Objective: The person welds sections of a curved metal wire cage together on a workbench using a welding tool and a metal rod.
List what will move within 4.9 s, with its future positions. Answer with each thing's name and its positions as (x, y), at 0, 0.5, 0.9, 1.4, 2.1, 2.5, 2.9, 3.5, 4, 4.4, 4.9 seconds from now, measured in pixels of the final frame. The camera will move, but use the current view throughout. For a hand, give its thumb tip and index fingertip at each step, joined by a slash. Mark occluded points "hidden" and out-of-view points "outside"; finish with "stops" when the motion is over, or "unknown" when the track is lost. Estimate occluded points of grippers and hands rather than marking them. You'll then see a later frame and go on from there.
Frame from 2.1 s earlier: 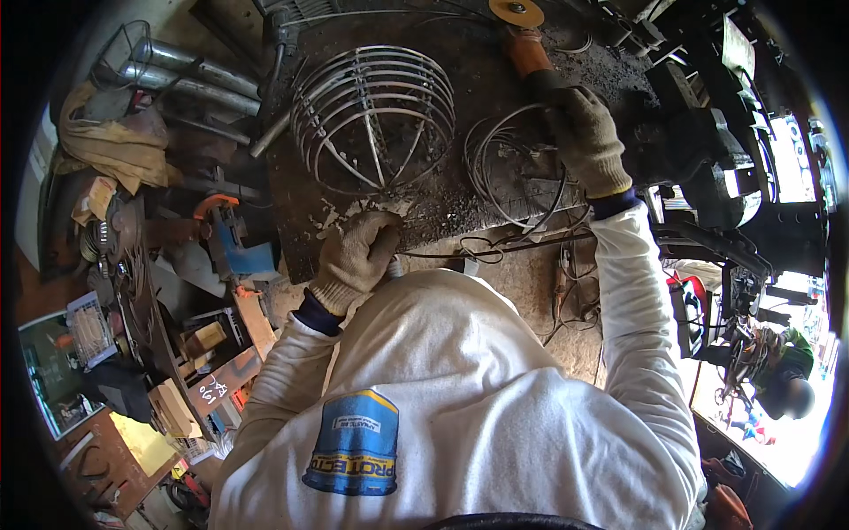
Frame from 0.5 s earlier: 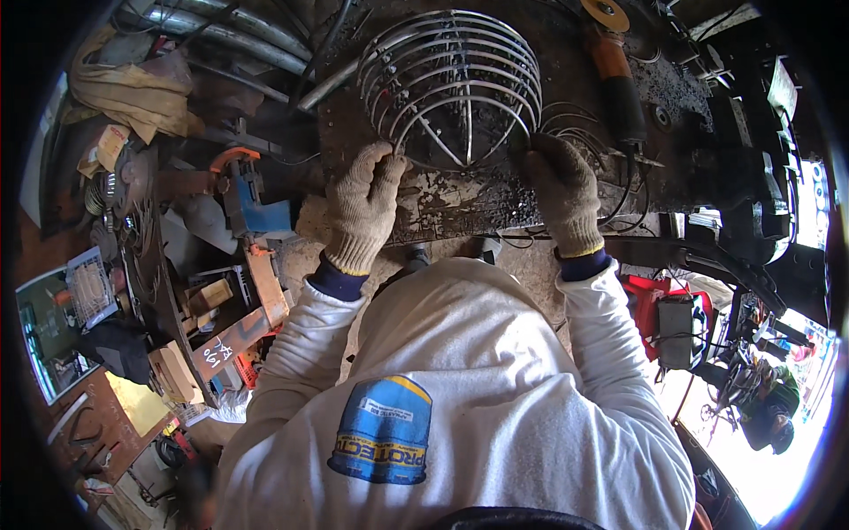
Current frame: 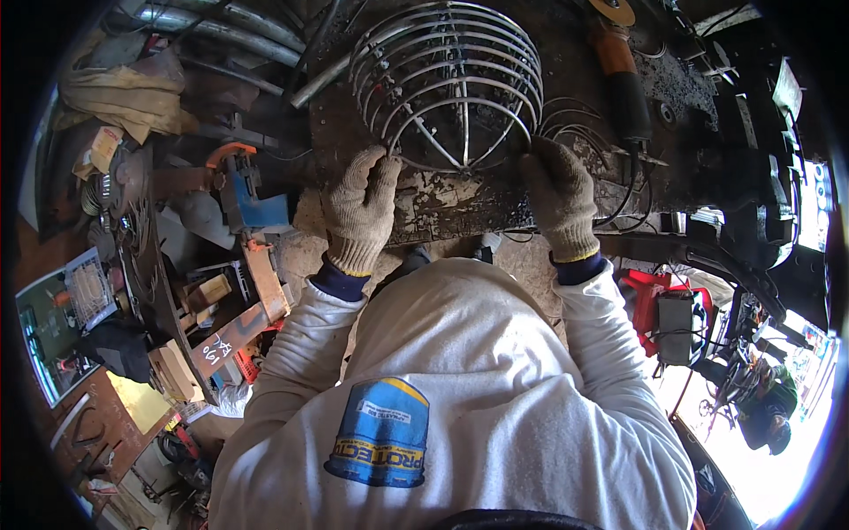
curved metal rod: (460, 99) (461, 104) (462, 107) (461, 116) (460, 120) (457, 116) (456, 108) (454, 99) (454, 98) (453, 97) (444, 96)
left hand: (394, 165)/(380, 151) (395, 165)/(383, 153) (398, 166)/(384, 155) (394, 172)/(383, 163) (390, 176)/(384, 166) (389, 173)/(379, 162) (377, 169)/(374, 157) (387, 164)/(381, 154) (394, 165)/(383, 155) (388, 166)/(378, 153) (383, 164)/(376, 151)
right hand: (527, 160)/(526, 146) (527, 159)/(529, 147) (532, 164)/(532, 151) (530, 167)/(532, 154) (529, 164)/(530, 152) (547, 165)/(546, 145) (585, 176)/(584, 157) (524, 156)/(526, 147) (526, 155)/(526, 148) (526, 157)/(526, 150) (579, 173)/(578, 161)

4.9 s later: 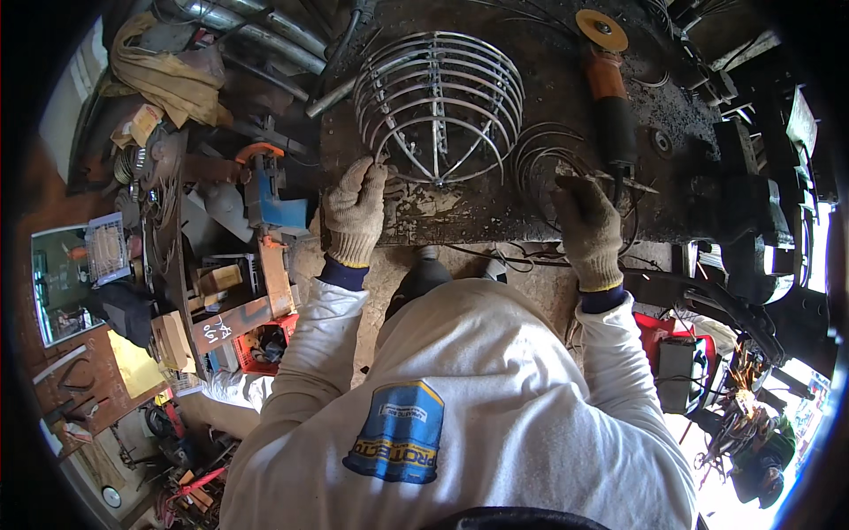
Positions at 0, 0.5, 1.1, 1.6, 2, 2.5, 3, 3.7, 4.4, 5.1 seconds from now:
curved metal rod: (438, 118) (449, 114) (439, 179) (412, 158) (380, 130) (396, 126) (431, 134) (443, 124) stops
welding electrode holder with electrode: (727, 310) (727, 310) (727, 310) (727, 310) (739, 305) (765, 340) (784, 396) (753, 214) (660, 190) (641, 191)
left hand: (378, 174)/(374, 162) (399, 174)/(397, 161) (360, 204)/(371, 200) (343, 190)/(346, 181) (324, 187)/(325, 173) (327, 184)/(331, 163) (364, 186)/(371, 183) (384, 180)/(386, 181) (382, 184)/(377, 175) (386, 184)/(379, 177)
right hand: (559, 195)/(560, 184) (561, 157)/(559, 142) (334, 35)/(347, 27) (701, 294)/(700, 289) (727, 274)/(721, 284) (756, 317)/(754, 328) (763, 371)/(771, 354) (703, 252)/(698, 213) (654, 217)/(620, 205) (610, 220)/(599, 194)

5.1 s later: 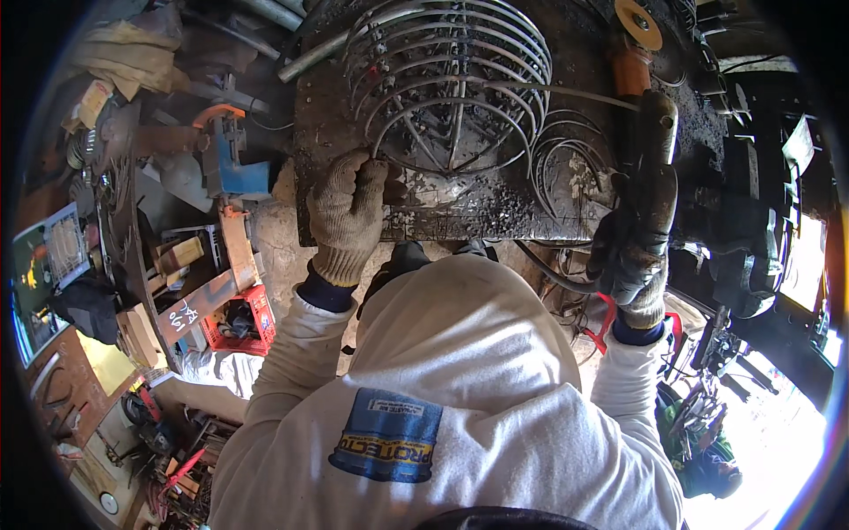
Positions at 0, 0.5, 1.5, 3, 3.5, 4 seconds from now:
welding electrode holder with electrode: (647, 192) (643, 185) (644, 172) (635, 160) (643, 150) (658, 143)
right hand: (631, 236)/(621, 204) (624, 227)/(625, 186) (633, 216)/(635, 177) (653, 186)/(630, 181) (651, 198)/(645, 149) (670, 189)/(660, 143)

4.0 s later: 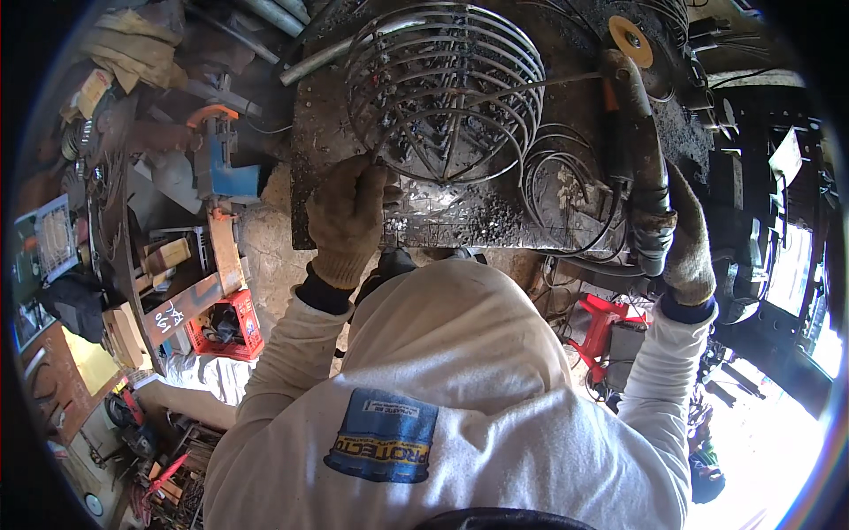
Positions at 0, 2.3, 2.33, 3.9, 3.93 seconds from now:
right hand: (654, 200)/(646, 156) (665, 183)/(649, 138) (661, 185)/(648, 139) (662, 193)/(643, 135) (653, 198)/(640, 136)

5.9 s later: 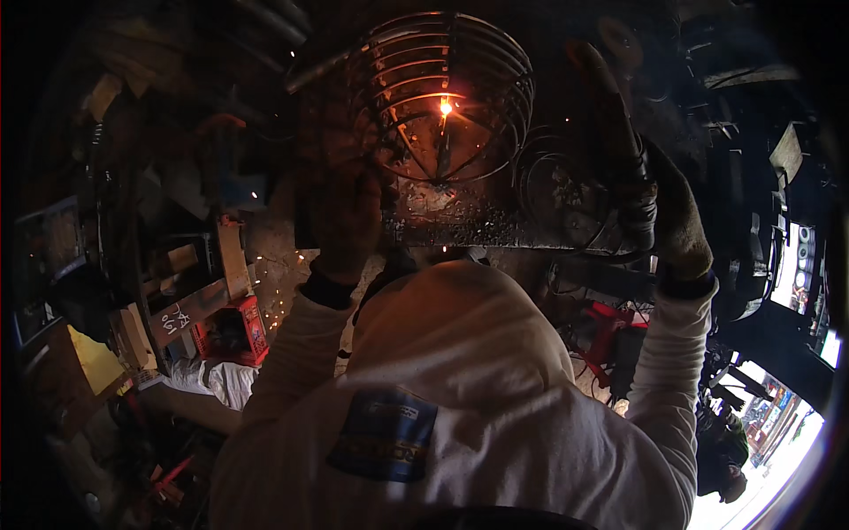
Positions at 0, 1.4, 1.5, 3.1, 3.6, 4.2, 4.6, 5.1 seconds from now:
welding electrode holder with electrode: (625, 146) (624, 146) (624, 145) (622, 144) (594, 150) (585, 151) (637, 142) (666, 182)
right hand: (620, 199)/(627, 137) (655, 176)/(635, 141) (641, 185)/(630, 139) (633, 223)/(633, 137) (613, 188)/(610, 134) (607, 193)/(600, 162) (641, 187)/(637, 140) (670, 225)/(661, 186)

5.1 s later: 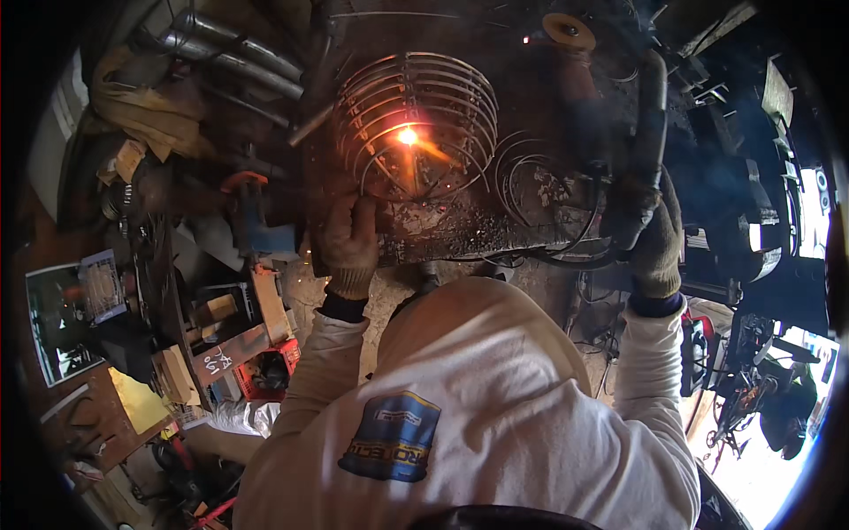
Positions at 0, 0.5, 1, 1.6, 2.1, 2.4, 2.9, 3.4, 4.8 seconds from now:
curved metal rod: (411, 139) (415, 130) (412, 124) (424, 128) (428, 132) (432, 136) (432, 143) stops
welding electrode holder with electrode: (643, 152) (743, 302) (766, 316) (738, 290) (699, 280) stops
left hand: (369, 201)/(369, 200) (357, 196)/(361, 191) (352, 194)/(345, 188) (366, 196)/(369, 191) (366, 192)/(374, 190) (371, 196)/(380, 183) (374, 194)/(391, 180) (364, 190)/(384, 177) (375, 191)/(394, 176)
right hand: (650, 190)/(635, 156) (736, 337)/(738, 305) (767, 309)/(768, 316) (744, 278)/(745, 281) (634, 250)/(646, 240) (498, 192)/(470, 182) (505, 177)/(471, 161) (499, 177)/(461, 162) (498, 174)/(468, 162)

